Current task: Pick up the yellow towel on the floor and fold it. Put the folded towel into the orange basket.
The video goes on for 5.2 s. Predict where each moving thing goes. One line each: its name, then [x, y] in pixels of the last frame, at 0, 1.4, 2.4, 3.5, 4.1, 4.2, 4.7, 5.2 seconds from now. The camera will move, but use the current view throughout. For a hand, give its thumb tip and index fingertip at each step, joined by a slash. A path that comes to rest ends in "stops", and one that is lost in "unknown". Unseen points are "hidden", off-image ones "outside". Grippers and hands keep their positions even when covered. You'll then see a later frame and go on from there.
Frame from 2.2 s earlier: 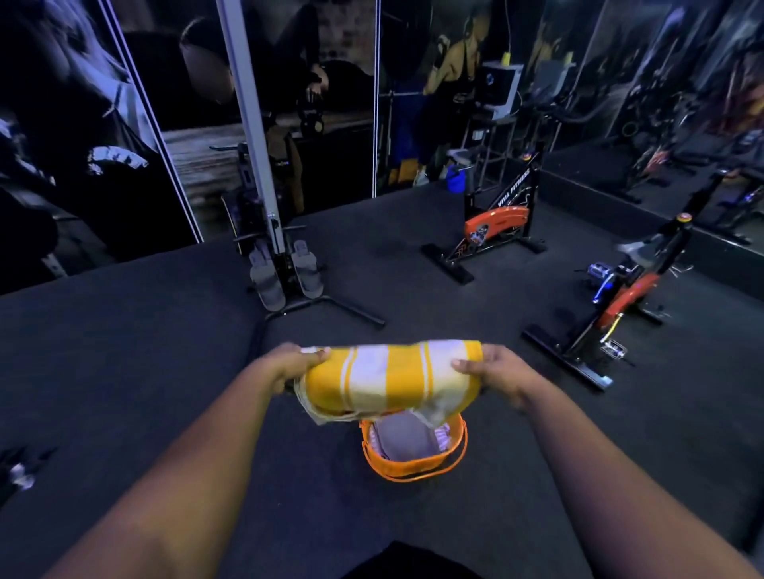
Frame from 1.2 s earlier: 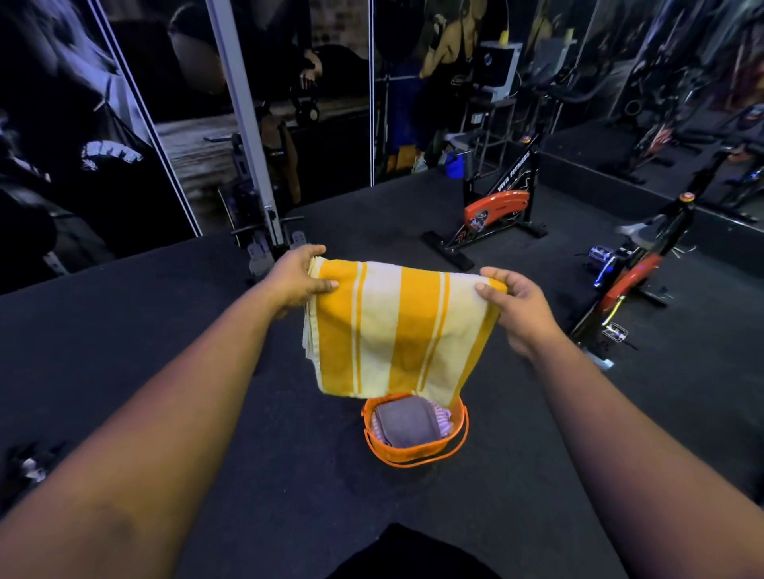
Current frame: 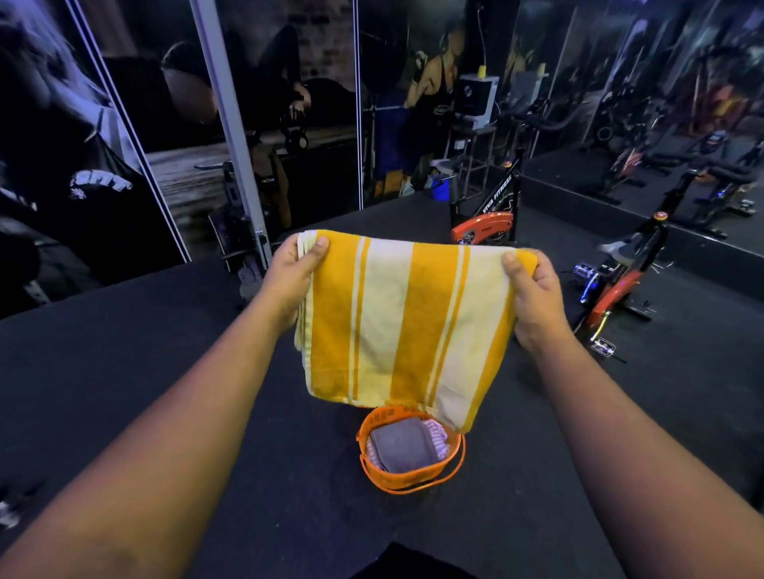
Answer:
yellow and white striped towel: [403, 325] [385, 354] [396, 359] [417, 456] [411, 459] [411, 460] [410, 468] [400, 465]
left hand: [321, 238]/[322, 239] [318, 319]/[316, 328] [346, 350]/[341, 322] [387, 419]/[380, 425] [393, 439]/[382, 426] [406, 441]/[395, 427] [409, 453]/[397, 436] [407, 426]/[388, 418]
right hand: [508, 254]/[510, 254] [455, 334]/[468, 316] [450, 353]/[451, 331] [443, 411]/[445, 406] [421, 426]/[424, 412] [408, 437]/[411, 420] [409, 451]/[411, 430] [417, 416]/[421, 411]

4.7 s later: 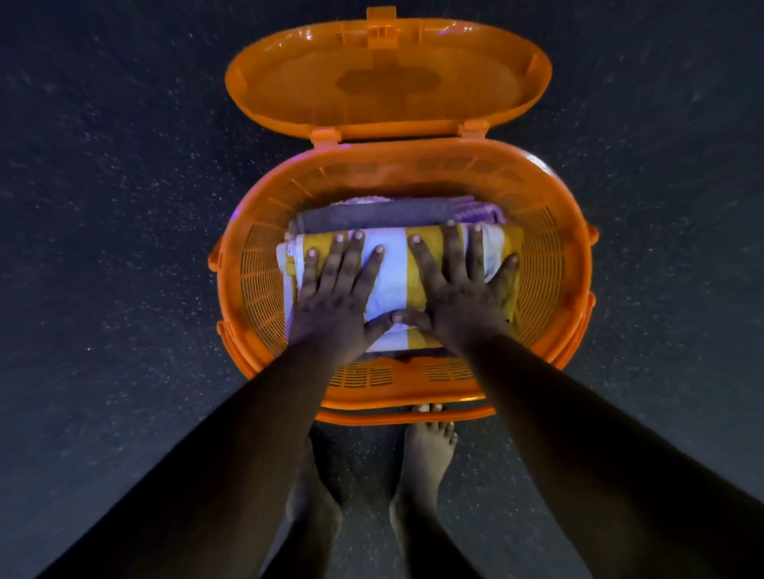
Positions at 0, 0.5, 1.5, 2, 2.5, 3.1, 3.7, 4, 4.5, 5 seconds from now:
yellow and white striped towel: [400, 288] [354, 321] stops
left hand: [394, 315]/[372, 250] [357, 480]/[276, 337] unknown
right hand: [396, 310]/[422, 241] [450, 415]/[487, 312] unknown

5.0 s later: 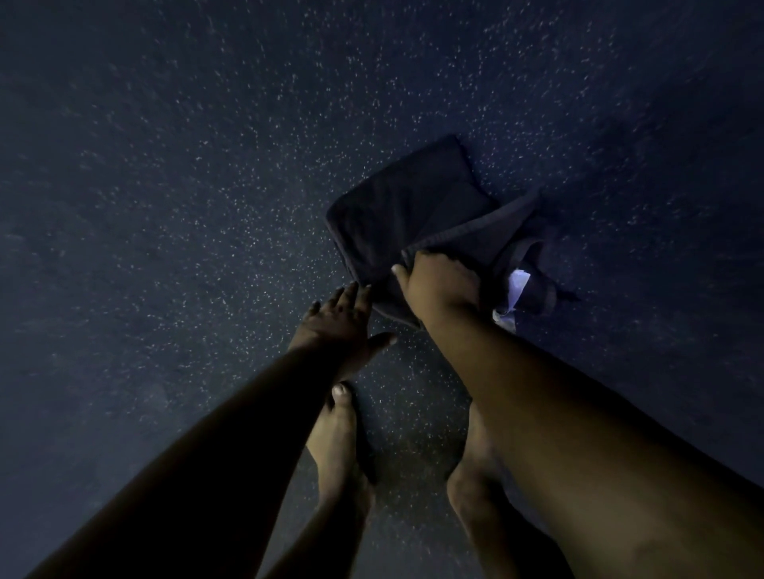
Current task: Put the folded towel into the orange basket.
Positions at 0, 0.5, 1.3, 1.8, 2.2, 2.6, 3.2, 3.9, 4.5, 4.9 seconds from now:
dark brown towel: [432, 230] [446, 239] hidden hidden hidden hidden hidden hidden hidden hidden
left hand: [393, 332]/[364, 278] [399, 398]/[364, 314] unknown
right hand: [402, 262]/[419, 270] [474, 364]/[478, 377] unknown

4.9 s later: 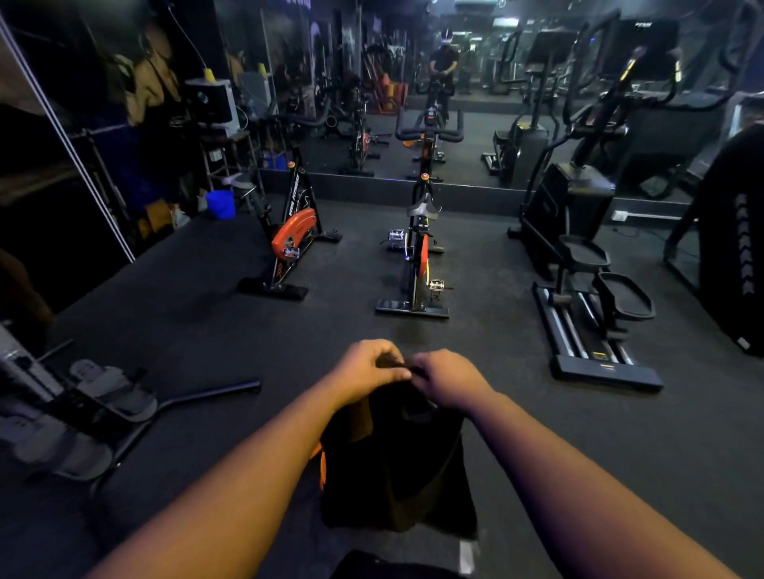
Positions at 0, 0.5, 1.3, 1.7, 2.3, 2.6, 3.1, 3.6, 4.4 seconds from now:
dark brown towel: [396, 454] [405, 423] [406, 431] [404, 448] [391, 437] [390, 426] [393, 397] [410, 377] [421, 380]
left hand: [404, 377]/[399, 370] [344, 369]/[353, 355] [367, 351]/[369, 356] [404, 367]/[415, 367] [404, 363]/[407, 353] [394, 333]/[401, 328] [356, 310]/[360, 307] [376, 294]/[373, 298] [424, 336]/[399, 308]
right hand: [401, 379]/[410, 372] [456, 338]/[462, 352] [462, 347]/[465, 353] [408, 358]/[409, 363] [429, 336]/[411, 348] [432, 351]/[420, 325] [465, 334]/[476, 336] [476, 278]/[478, 293] [419, 335]/[414, 328]

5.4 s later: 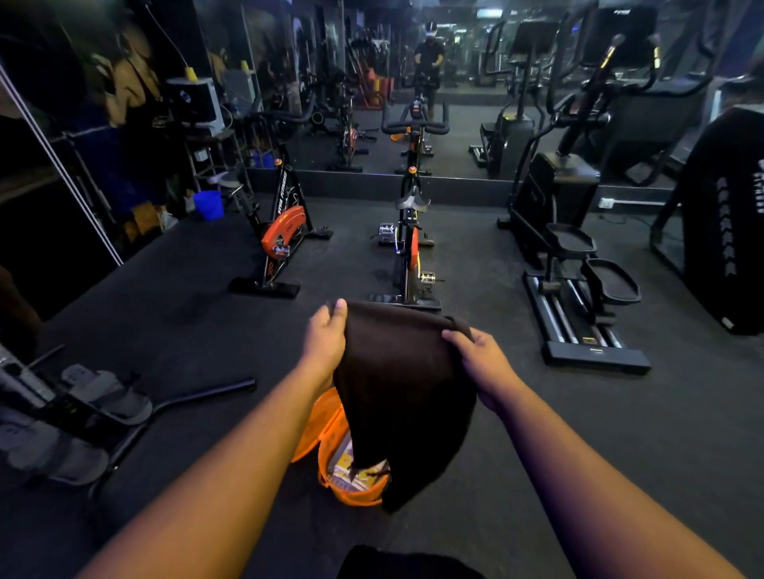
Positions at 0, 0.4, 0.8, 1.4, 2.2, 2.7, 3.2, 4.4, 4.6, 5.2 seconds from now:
dark brown towel: [403, 388] [418, 384] [405, 372] [412, 382] [413, 363] [404, 369] [403, 347] [421, 339] [403, 350] [425, 315]
left hand: [341, 301]/[348, 317] [364, 310]/[370, 307] [368, 313]/[370, 312] [369, 308]/[374, 310] [373, 319]/[371, 313] [357, 306]/[333, 309] [354, 288]/[332, 286] [378, 329]/[381, 322] [356, 311]/[396, 317] [387, 297]/[395, 301]
right hand: [444, 336]/[436, 339] [441, 342]/[438, 330] [451, 341]/[448, 334] [480, 310]/[471, 326] [475, 302]/[481, 314] [476, 318]/[486, 312] [480, 289]/[492, 285] [428, 244]/[417, 244] [438, 247]/[429, 250] [474, 245]/[462, 251]

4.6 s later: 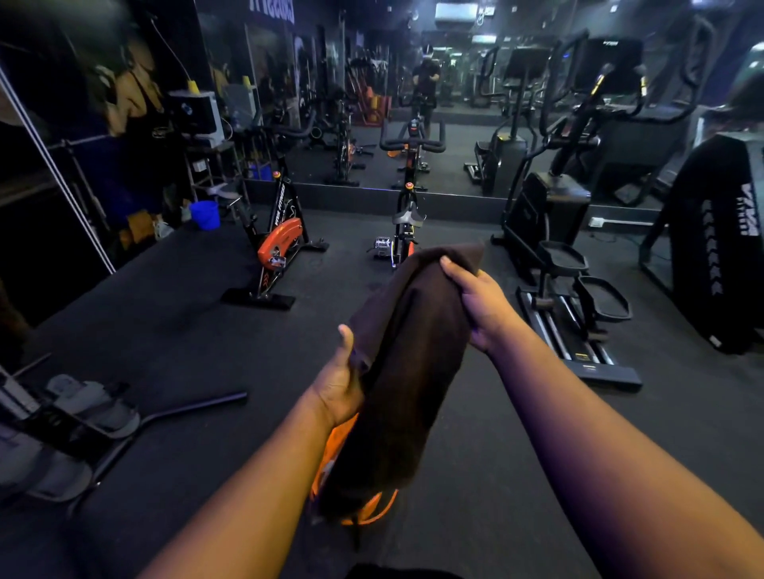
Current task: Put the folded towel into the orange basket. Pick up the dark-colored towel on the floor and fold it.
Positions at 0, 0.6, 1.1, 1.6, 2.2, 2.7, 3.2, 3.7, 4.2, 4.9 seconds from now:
dark brown towel: [403, 364] [426, 330] [430, 387] [411, 370] [368, 347] [370, 390] [345, 430] [356, 456] [357, 466] [355, 451]
left hand: [358, 325]/[397, 332] [388, 311]/[395, 316] [402, 353]/[400, 343] [385, 329]/[342, 324] [334, 360]/[327, 349] [351, 411]/[349, 418] [365, 488]/[359, 492] [371, 478]/[351, 472] [376, 483]/[343, 472] [374, 439]/[348, 449]
right hand: [440, 264]/[431, 266] [474, 262]/[462, 267] [469, 353]/[461, 350] [443, 328]/[441, 311] [396, 327]/[391, 320] [386, 362]/[381, 368] [374, 403]/[360, 406] [381, 451]/[373, 449] [384, 473]/[351, 454] [371, 435]/[363, 428]

